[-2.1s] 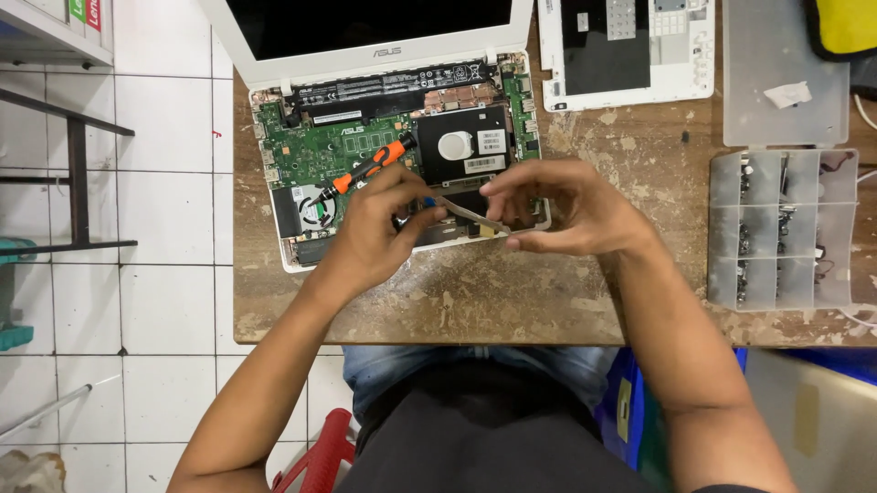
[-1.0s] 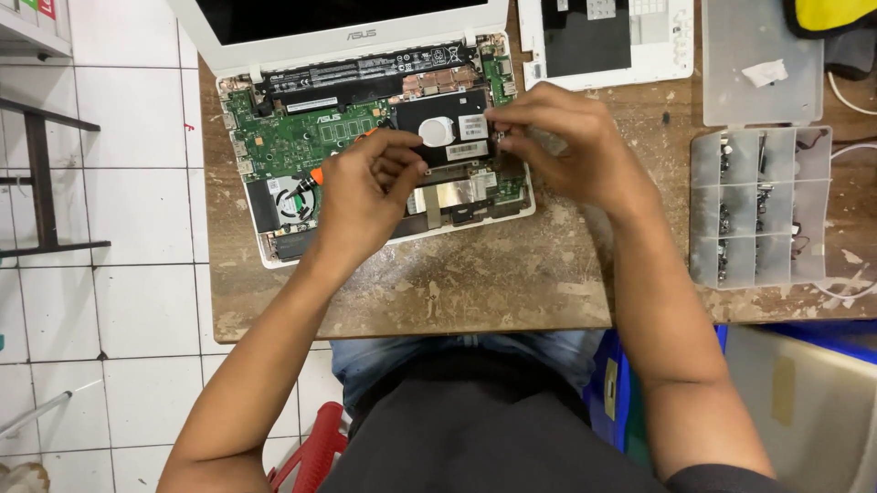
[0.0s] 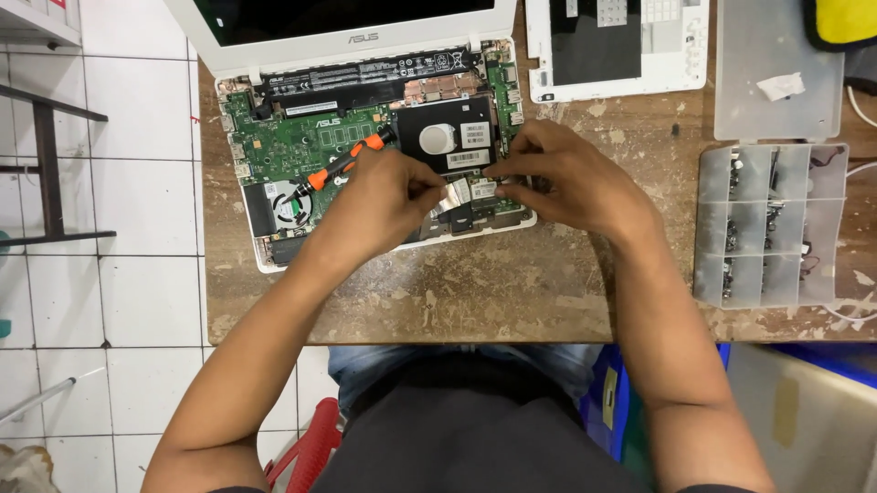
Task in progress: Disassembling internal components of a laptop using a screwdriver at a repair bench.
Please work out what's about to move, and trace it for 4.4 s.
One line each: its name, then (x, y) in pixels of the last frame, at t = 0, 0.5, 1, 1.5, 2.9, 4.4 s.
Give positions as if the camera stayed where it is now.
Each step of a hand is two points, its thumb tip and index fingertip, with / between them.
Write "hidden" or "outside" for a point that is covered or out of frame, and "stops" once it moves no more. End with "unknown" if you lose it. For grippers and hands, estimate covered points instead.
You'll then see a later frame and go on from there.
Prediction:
orange and black screwdriver: (343, 163) (343, 163) (343, 163) (343, 163) (365, 141) (458, 121)
flat silver ribbon cable: (451, 196) (451, 197) (452, 198) (443, 200) (618, 163) (618, 163)
left hand: (436, 197)/(447, 190) (438, 194)/(446, 190) (443, 194)/(445, 193) (432, 193)/(432, 190) (375, 156)/(375, 128) (451, 127)/(471, 112)
right hand: (497, 192)/(487, 178) (499, 191)/(489, 178) (497, 191)/(490, 176) (515, 184)/(506, 160) (592, 149)/(590, 126) (506, 177)/(509, 177)

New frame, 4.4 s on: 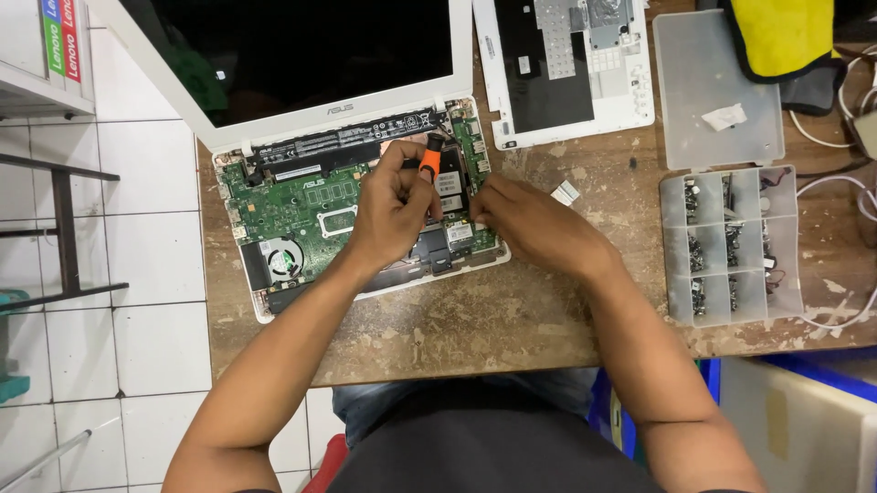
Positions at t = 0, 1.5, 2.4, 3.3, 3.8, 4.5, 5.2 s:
orange and black screwdriver: (429, 171) (424, 180) (438, 181) (522, 223) (530, 216) (526, 218) (517, 223)
left hand: (422, 179)/(438, 165) (422, 165)/(425, 152) (443, 177)/(434, 156) (487, 231)/(502, 220) (453, 186)/(456, 162) (490, 211)/(507, 199) (528, 235)/(543, 198)
right hand: (477, 218)/(480, 217) (473, 181)/(466, 179) (469, 193)/(470, 150) (519, 244)/(540, 165) (519, 226)/(562, 192) (509, 227)/(545, 203) (496, 232)/(517, 215)

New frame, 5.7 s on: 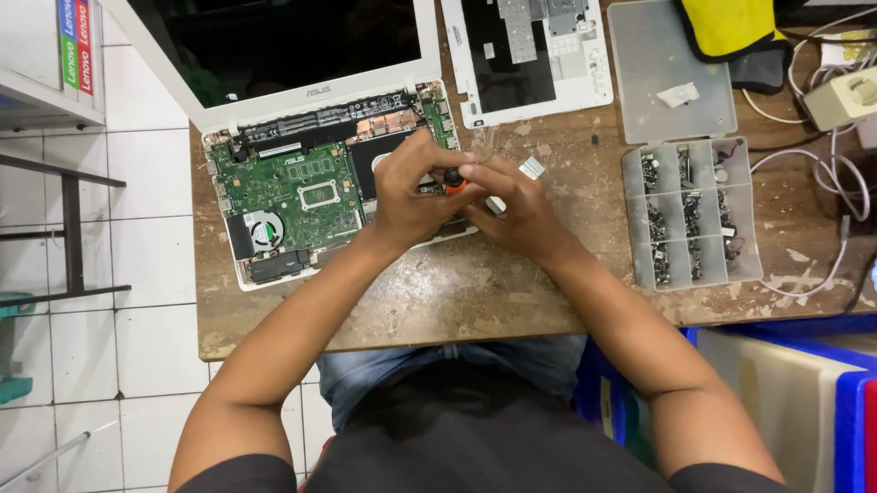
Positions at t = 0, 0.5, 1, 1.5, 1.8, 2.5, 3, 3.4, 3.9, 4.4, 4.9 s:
orange and black screwdriver: (454, 185) (461, 184) (448, 188) (453, 182) (454, 191) (461, 186) (412, 143) (420, 145) (414, 134) (420, 134) (439, 125)
left hand: (487, 182)/(473, 154) (480, 190)/(466, 180) (475, 197)/(455, 180) (471, 203)/(457, 175) (483, 204)/(465, 183) (469, 190)/(468, 170) (394, 141)/(363, 131) (401, 145)/(370, 134) (400, 140)/(371, 135) (417, 141)/(399, 132) (445, 132)/(442, 114)
right hand: (457, 204)/(459, 173) (459, 204)/(477, 150) (453, 200)/(451, 187) (455, 199)/(451, 187) (450, 209)/(455, 187) (467, 191)/(459, 192) (474, 184)/(465, 167) (477, 171)/(475, 164) (486, 157)/(482, 150) stops

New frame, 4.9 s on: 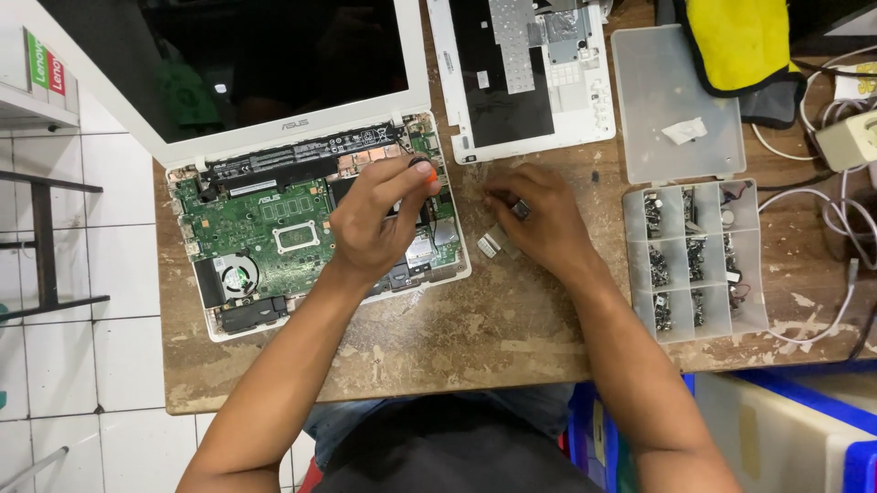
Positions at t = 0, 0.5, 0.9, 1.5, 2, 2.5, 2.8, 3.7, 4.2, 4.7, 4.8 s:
orange and black screwdriver: (428, 178) (452, 165) (440, 163) (446, 166) (449, 181) (440, 188) (435, 180) (433, 186) (432, 190) (442, 183) (453, 183)
left hand: (435, 184)/(430, 168) (466, 168)/(466, 146) (456, 164)/(449, 147) (453, 170)/(456, 154) (447, 187)/(458, 182) (467, 196)/(472, 173) (462, 191)/(444, 167) (460, 198)/(467, 187) (465, 202)/(450, 180) (466, 194)/(462, 172) (463, 192)/(463, 177)

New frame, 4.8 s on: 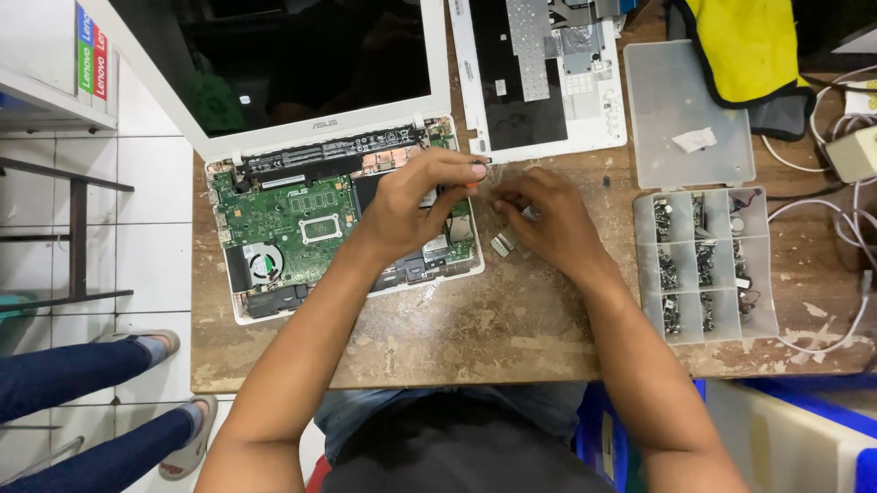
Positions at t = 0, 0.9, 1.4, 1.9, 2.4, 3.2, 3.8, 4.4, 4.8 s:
orange and black screwdriver: (470, 178) (455, 172) (463, 169) (426, 165) (406, 146) (421, 105) (423, 101) (449, 90) (443, 88)
left hand: (479, 187)/(480, 173) (481, 198)/(462, 165) (475, 184)/(474, 163) (432, 167)/(384, 150) (417, 147)/(371, 129) (431, 110)/(410, 86) (433, 108)/(415, 81) (450, 102)/(457, 79) (454, 91)/(441, 84)
right hand: (492, 207)/(488, 195) (497, 200)/(493, 191) (494, 200)/(491, 193) (480, 209)/(483, 188) (505, 190)/(503, 188) (512, 200)/(503, 186) (506, 194)/(498, 186) (500, 204)/(495, 190) (498, 203)/(491, 191)

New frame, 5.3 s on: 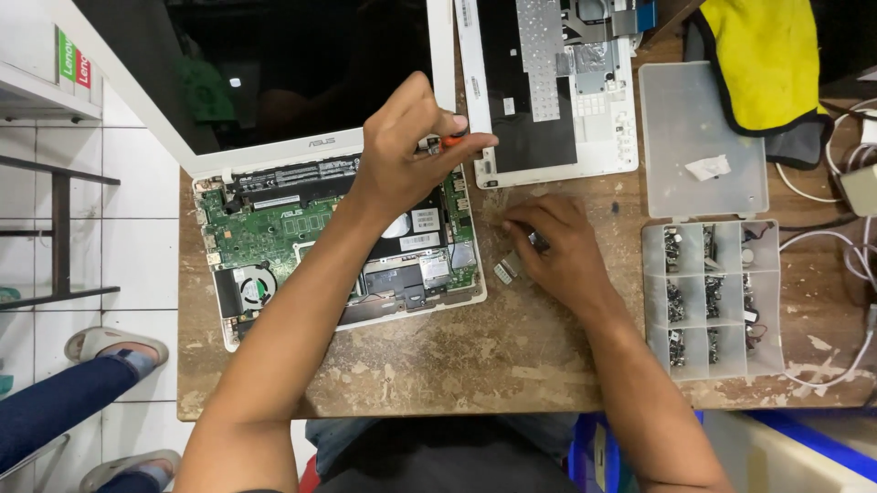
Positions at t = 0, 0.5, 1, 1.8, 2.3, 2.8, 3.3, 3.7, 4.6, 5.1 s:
orange and black screwdriver: (454, 136) (459, 127) (462, 110) (466, 117) (455, 122) (457, 118) (451, 107) (448, 119) (454, 197) (427, 222)
left hand: (492, 144)/(453, 137) (494, 141)/(467, 118) (474, 127)/(473, 104) (476, 135)/(469, 121) (481, 142)/(464, 112) (477, 132)/(466, 115) (463, 124)/(452, 102) (472, 134)/(451, 109) (460, 198)/(412, 172) (433, 224)/(407, 191)

